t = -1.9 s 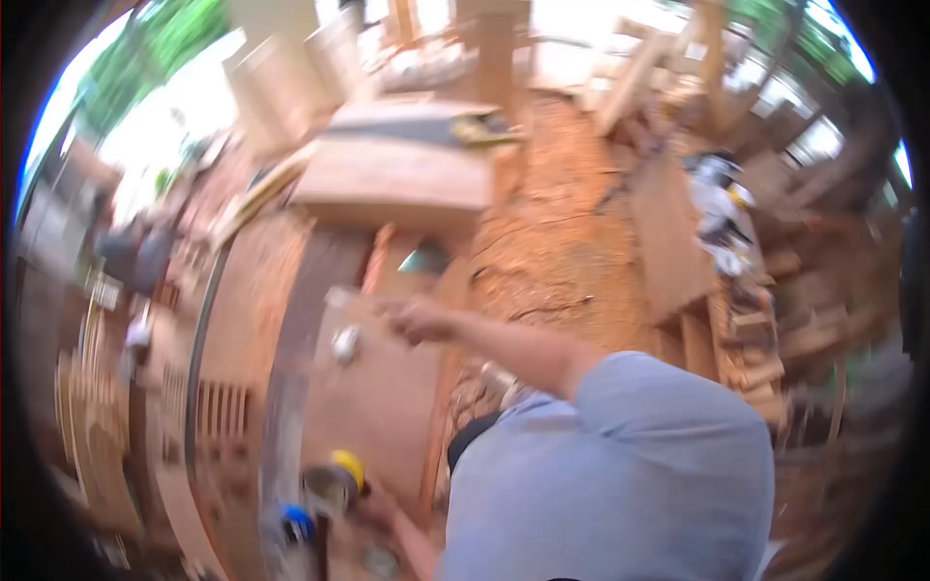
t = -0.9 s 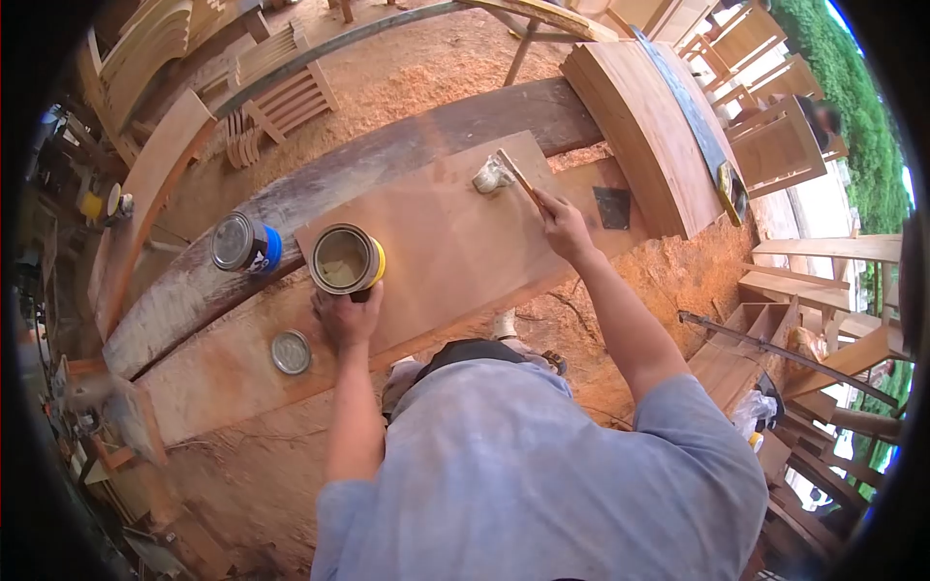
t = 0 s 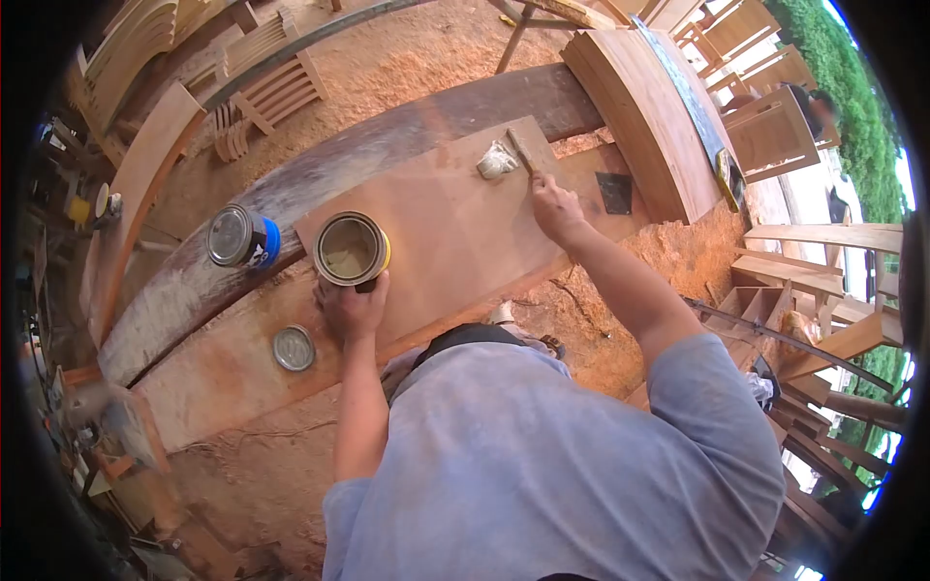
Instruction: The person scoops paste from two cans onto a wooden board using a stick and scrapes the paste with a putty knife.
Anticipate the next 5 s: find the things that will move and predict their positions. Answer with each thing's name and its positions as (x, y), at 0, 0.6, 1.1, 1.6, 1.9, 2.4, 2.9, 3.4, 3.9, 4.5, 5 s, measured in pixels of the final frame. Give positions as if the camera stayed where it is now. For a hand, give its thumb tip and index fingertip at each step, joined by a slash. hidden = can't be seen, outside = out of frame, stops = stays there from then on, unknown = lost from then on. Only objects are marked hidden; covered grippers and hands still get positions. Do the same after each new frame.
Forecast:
long wooden stick: (539, 183) (539, 220) (520, 225) (509, 190) (499, 205) (461, 227) (465, 212) (448, 247) (445, 230) (440, 214) (426, 225)
can with yellow label: (353, 250) (353, 247) (352, 243) (378, 228) (381, 224) (385, 235) (385, 230) (364, 237) (356, 233) stops
left hand: (382, 273)/(349, 251) (382, 272)/(348, 257) (371, 260)/(337, 234) (400, 261)/(382, 242) (398, 264)/(386, 233) (394, 281)/(391, 236) (392, 274)/(385, 235) (373, 266)/(365, 238) (375, 284)/(357, 272) (397, 437)/(417, 432) (386, 447)/(399, 441)
right hand: (540, 194)/(538, 180) (536, 226)/(534, 219) (519, 235)/(519, 228) (521, 210)/(513, 196) (476, 213)/(467, 208) (451, 229)/(447, 228) (433, 233)/(436, 234) (446, 258)/(439, 241) (446, 239)/(440, 230) (437, 222)/(433, 207) (432, 238)/(429, 221)

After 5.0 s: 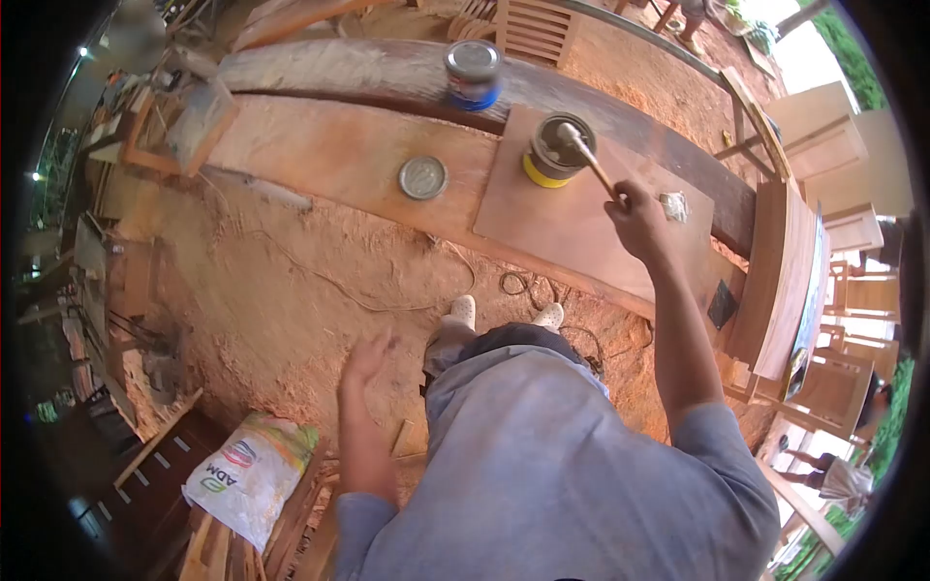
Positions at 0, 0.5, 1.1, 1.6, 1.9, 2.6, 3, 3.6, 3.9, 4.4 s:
long wooden stick: (612, 192) (623, 180) (625, 173) (608, 187) (591, 191) (681, 256) (689, 264) (690, 267) (691, 267) (682, 269)
left hand: (385, 329)/(396, 338) (206, 407)/(260, 360) (202, 442)/(232, 394) (388, 388)/(387, 388) (365, 355)/(374, 366) (415, 235)/(420, 245) (479, 203)/(475, 207) (509, 177)/(494, 165) stops
right hand: (609, 203)/(614, 193) (615, 195)/(618, 190) (621, 184)/(623, 178) (602, 189)/(603, 190) (587, 192)/(586, 190) (685, 257)/(682, 248) (687, 263)/(691, 248) (688, 279)/(693, 256) (694, 273)/(698, 252) (679, 285)/(689, 258)

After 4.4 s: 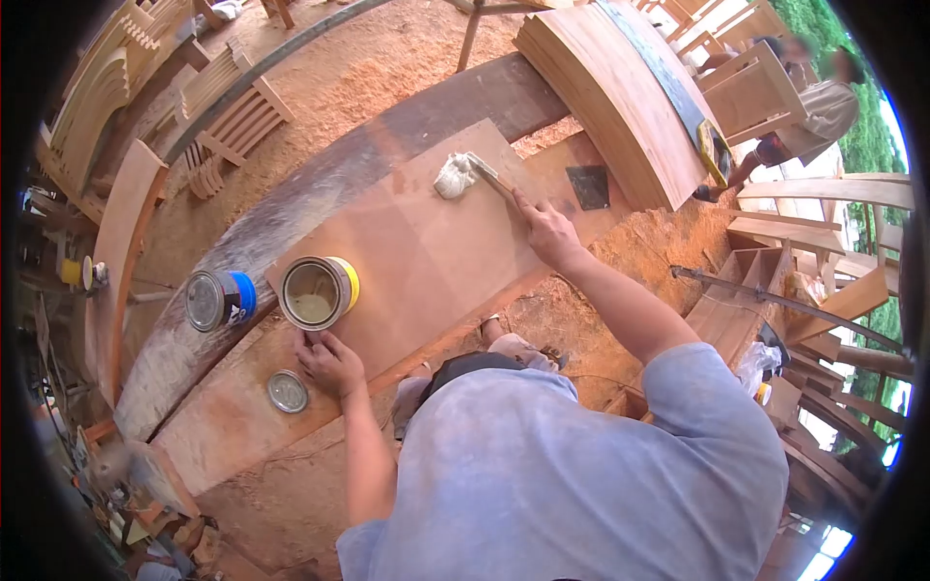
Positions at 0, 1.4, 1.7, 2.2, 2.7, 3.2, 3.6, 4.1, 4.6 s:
long wooden stick: (520, 208) (525, 195) (526, 206) (528, 209) (528, 203) (541, 171) (482, 121) (554, 156) (525, 204)
round metal lid: (288, 391) (288, 391) (288, 391) (288, 391) (288, 391) (288, 391) (288, 391) (288, 387) (243, 379)
left hand: (322, 331)/(305, 325) (326, 342)/(313, 333) (332, 345)/(321, 337) (332, 345)/(329, 346) (332, 343)/(325, 342) (333, 346)/(321, 339) (329, 346)/(321, 342) (289, 365)/(278, 378) (254, 356)/(246, 357)
right hand: (532, 222)/(516, 191) (533, 204)/(518, 184) (531, 222)/(518, 192) (534, 219)/(517, 195) (535, 217)/(517, 193) (542, 171)/(528, 170) (477, 155)/(468, 143) (545, 169)/(538, 162) (521, 214)/(512, 214)

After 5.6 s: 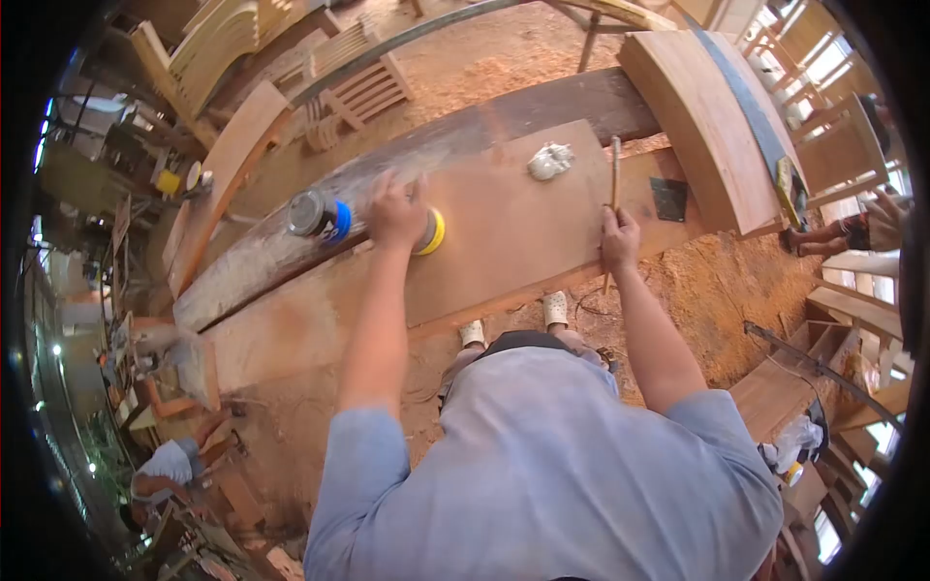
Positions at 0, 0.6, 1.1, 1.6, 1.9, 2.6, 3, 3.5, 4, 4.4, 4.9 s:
long wooden stick: (613, 211) (602, 206) (458, 208) (438, 256) (456, 220) (568, 203) (581, 198) (573, 198) (567, 198) stops
can with yellow label: (418, 229) (300, 316) stops
round metal lid: (398, 211) (279, 314) (284, 322) stops
dark flat putty scraper: (668, 199) (668, 199) (668, 199) (659, 199) (660, 267) (631, 264) (616, 258) (613, 270) (605, 276) (596, 260) (588, 278)
left hand: (425, 178)/(403, 183) (291, 293)/(281, 303) (468, 207)/(481, 202) (437, 238)/(448, 257) (457, 206)/(467, 224) (564, 180)/(571, 201) (588, 170)/(604, 205) (601, 184)/(584, 206) (596, 177)/(593, 204) (571, 167)/(583, 211) (577, 179)/(565, 202)
right hand: (606, 209)/(599, 212) (599, 208)/(594, 202) (542, 224)/(537, 224) (654, 210)/(674, 216) (648, 273)/(657, 259) (649, 264)/(640, 234) (631, 247)/(624, 222) (629, 261)/(624, 227) (641, 272)/(631, 228) (613, 256)/(609, 222) (602, 282)/(604, 235)

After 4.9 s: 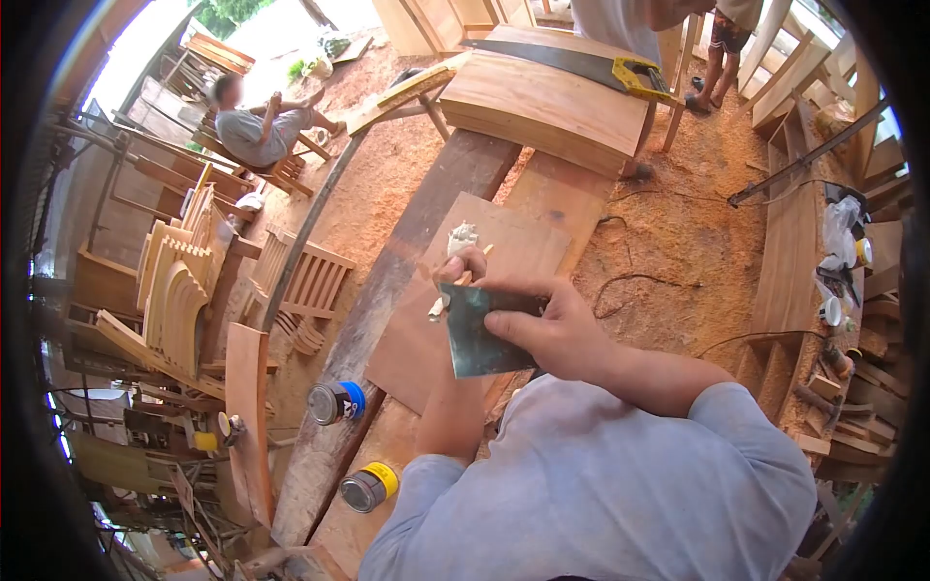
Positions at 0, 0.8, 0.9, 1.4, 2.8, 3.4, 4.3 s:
long wooden stick: (461, 282) (457, 299) (457, 300) (452, 303) (379, 390) (389, 372) (397, 358)
dark flat putty scraper: (488, 328) (497, 320) (501, 319) (491, 335) (489, 258) (395, 371) (407, 391)
left hand: (458, 261)/(467, 280) (449, 266)/(461, 289) (444, 265)/(460, 287) (440, 270)/(451, 281) (361, 391)/(381, 385) (365, 348)/(394, 340) (380, 336)/(399, 350)
right hand: (491, 325)/(471, 295) (500, 310)/(480, 284) (502, 308)/(482, 283) (500, 317)/(476, 285) (510, 257)/(504, 260) (417, 357)/(402, 345) (430, 383)/(411, 365)

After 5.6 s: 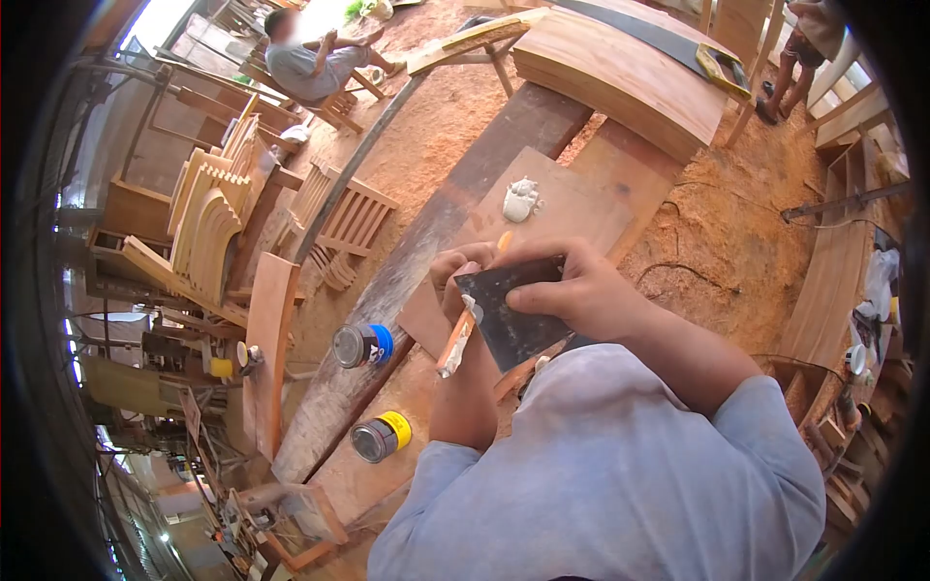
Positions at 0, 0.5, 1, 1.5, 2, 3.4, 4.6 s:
long wooden stick: (471, 311) (472, 300) (474, 270) (490, 281) (486, 274) (468, 355) (503, 281)
dark flat putty scraper: (514, 311) (518, 312) (545, 278) (540, 276) (536, 267) (557, 212) (611, 210)
left hand: (468, 266)/(470, 288) (468, 261)/(468, 255) (467, 247)/(475, 268) (480, 242)/(492, 271) (474, 236)/(487, 268) (444, 325)/(468, 345) (495, 275)/(512, 300)
right hand: (516, 302)/(494, 276) (519, 307)/(496, 276) (550, 257)/(530, 228) (545, 256)/(528, 227) (541, 250)/(524, 221) (565, 225)/(554, 223) (611, 211)/(602, 194)

